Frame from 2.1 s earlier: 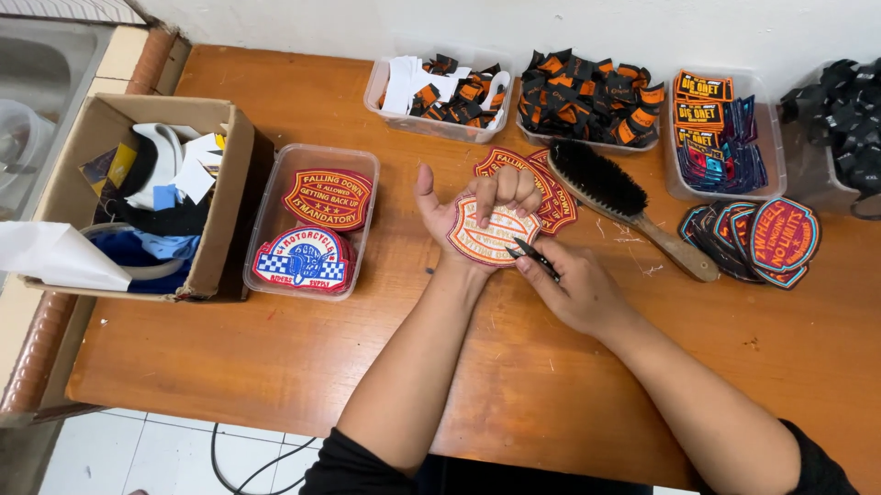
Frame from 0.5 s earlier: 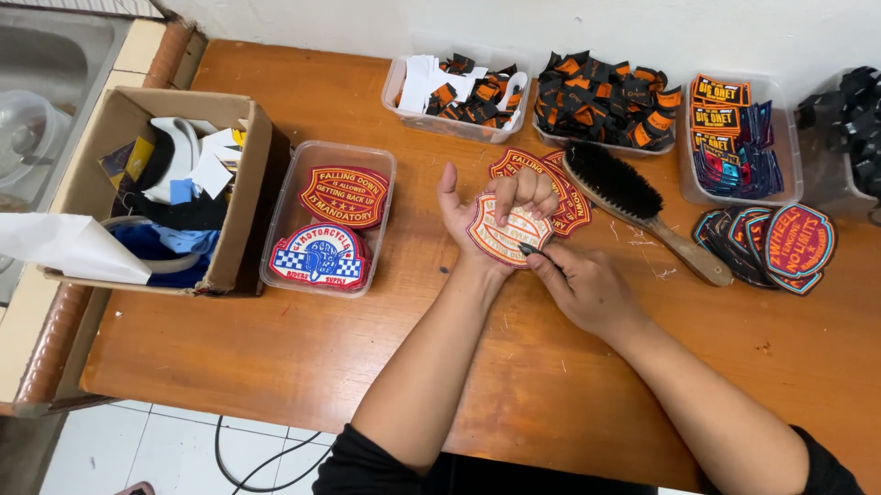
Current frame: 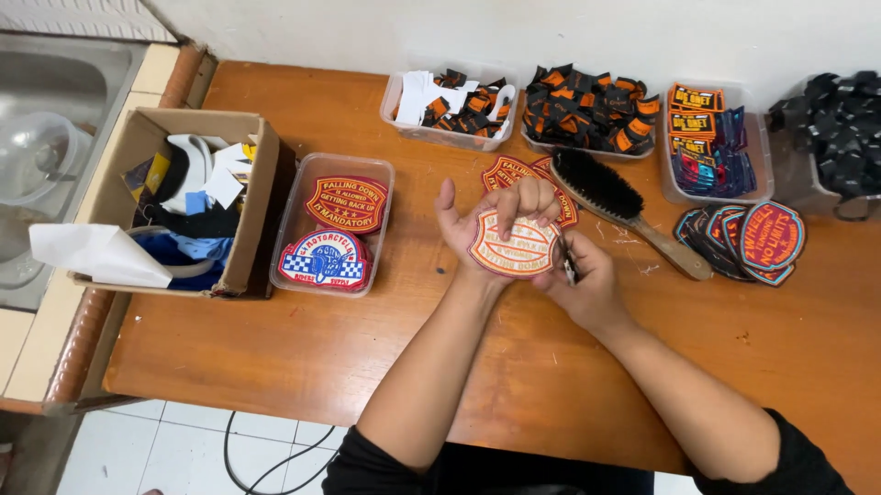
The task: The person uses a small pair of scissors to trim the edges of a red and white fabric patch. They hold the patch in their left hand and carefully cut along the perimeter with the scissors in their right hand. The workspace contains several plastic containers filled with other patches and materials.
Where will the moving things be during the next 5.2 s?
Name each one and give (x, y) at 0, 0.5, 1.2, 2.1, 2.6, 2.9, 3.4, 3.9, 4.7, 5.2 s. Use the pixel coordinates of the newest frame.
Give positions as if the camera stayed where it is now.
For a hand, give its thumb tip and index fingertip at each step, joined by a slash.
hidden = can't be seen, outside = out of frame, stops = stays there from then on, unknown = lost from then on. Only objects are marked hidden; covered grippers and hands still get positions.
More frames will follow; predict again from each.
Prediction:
red and gold embroidered patch with white backing: (515, 243) (563, 242) (547, 233) (553, 223) (532, 205) (532, 207) (534, 210) (536, 211) (536, 209) (550, 226)
small black thread snips: (567, 263) (679, 232) (620, 221) (622, 221) (600, 230) (592, 228) (588, 228) (588, 230) (599, 225) (652, 213)
left hand: (443, 186)/(494, 236) (573, 236)/(592, 206) (560, 226)/(567, 222) (553, 219)/(559, 211) (561, 214)/(540, 188) (562, 217)/(543, 190) (564, 220)/(545, 190) (565, 220)/(545, 190) (564, 218)/(547, 196) (557, 217)/(560, 213)
right hand: (531, 279)/(550, 259) (669, 216)/(644, 224) (610, 221)/(593, 225) (578, 235)/(593, 222) (583, 227)/(589, 212) (576, 223)/(584, 216) (574, 222)/(581, 221) (572, 222)/(580, 223) (590, 217)/(593, 213) (643, 197)/(628, 207)

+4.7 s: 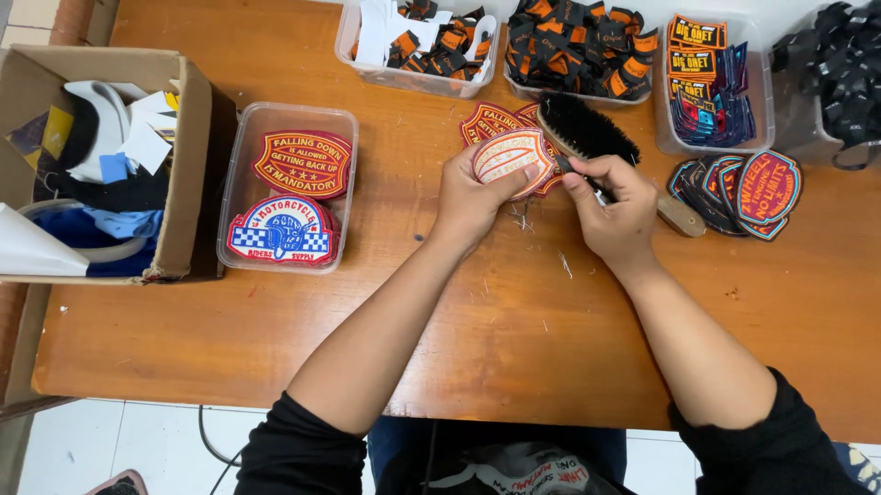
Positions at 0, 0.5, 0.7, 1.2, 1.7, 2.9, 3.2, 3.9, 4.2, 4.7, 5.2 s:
red and gold embroidered patch with white backing: (512, 161) (528, 180) (529, 183) (532, 184) (528, 183) (530, 178) (530, 177) (530, 181) (536, 176) (543, 179) (548, 176)
small black thread snips: (581, 177) (636, 161) (596, 185) (601, 182) (597, 183) (571, 186) (569, 183) (568, 187) (612, 167) (612, 170) (631, 162)
left hand: (543, 170)/(524, 146) (536, 170)/(539, 165) (531, 170)/(540, 172) (525, 165)/(541, 186) (525, 163)/(544, 186) (538, 177)/(537, 174) (541, 178)/(538, 175) (546, 182)/(541, 181) (544, 177)/(538, 178) (531, 157)/(540, 186) (544, 175)/(545, 172)
right hand: (571, 168)/(574, 163) (628, 144)/(611, 156) (554, 182)/(574, 172) (553, 184)/(569, 173) (566, 172)/(567, 177) (591, 159)/(598, 197) (595, 157)/(598, 198) (596, 157)/(599, 200) (620, 151)/(604, 184) (599, 157)/(588, 182) (619, 149)/(594, 179)

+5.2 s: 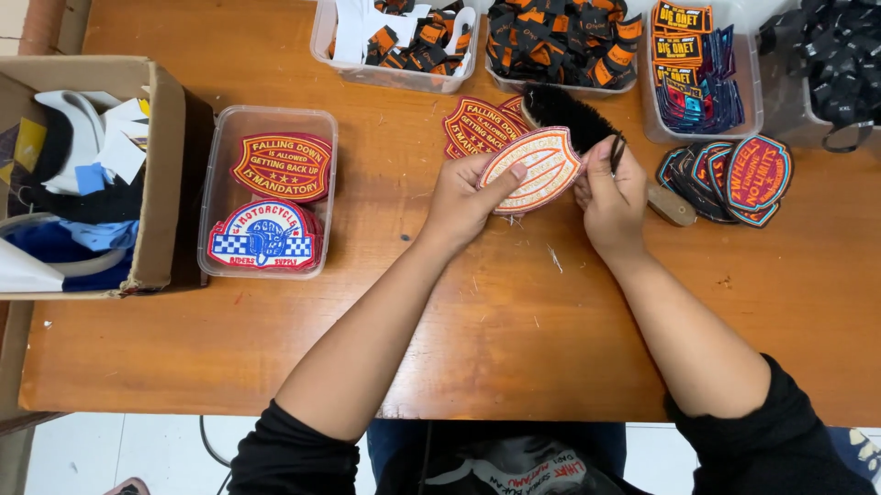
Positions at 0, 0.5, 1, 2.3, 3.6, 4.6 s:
red and gold embroidered patch with white backing: (531, 170) (527, 169) (531, 165) (528, 125) stops
small black thread snips: (615, 154) (595, 165) (607, 158) (549, 177) (552, 174) (543, 181)
left hand: (527, 170)/(528, 167) (508, 155)/(524, 162) (498, 148)/(518, 156) (508, 153)/(513, 138) stops
right hand: (603, 141)/(579, 172) (567, 156)/(570, 163) (587, 149)/(576, 162) (533, 176)/(539, 153) (536, 171)/(539, 159) (526, 178)/(529, 170)

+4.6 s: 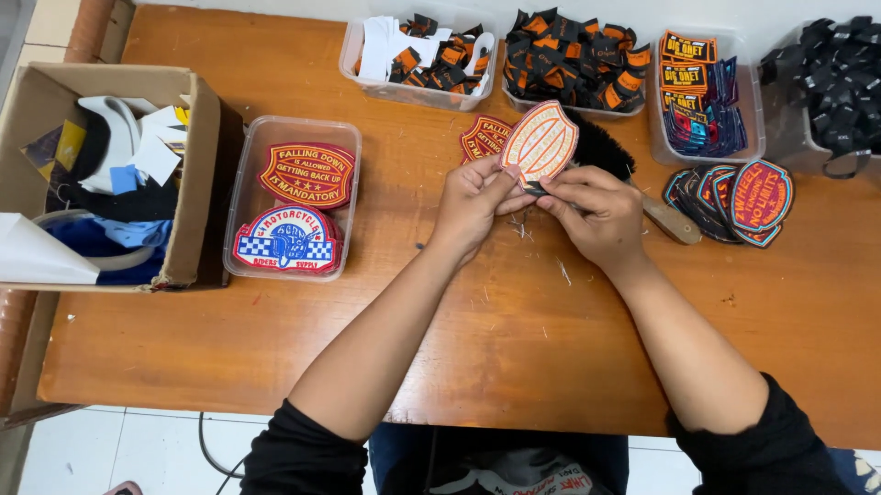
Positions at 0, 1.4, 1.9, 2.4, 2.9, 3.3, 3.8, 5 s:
red and gold embroidered patch with white backing: (540, 144) (567, 165) (552, 168) (547, 170) (534, 181) (533, 185) (367, 152) (297, 167)
small black thread snips: (553, 197) (637, 173) (619, 179) (609, 179) (603, 176) (605, 174) (435, 134) (319, 184)
left hand: (520, 165)/(526, 155) (499, 155)/(518, 144) (527, 170)/(514, 131) (505, 158)/(518, 158) (527, 172)/(519, 146) (520, 168)/(523, 151) (506, 157)/(509, 163) (505, 156)/(512, 152)
right hand: (537, 193)/(541, 186) (603, 162)/(609, 161) (575, 175)/(601, 155) (579, 177)/(585, 171) (576, 178)/(581, 173) (562, 180)/(577, 164) (400, 155)/(410, 123) (326, 197)/(325, 179)

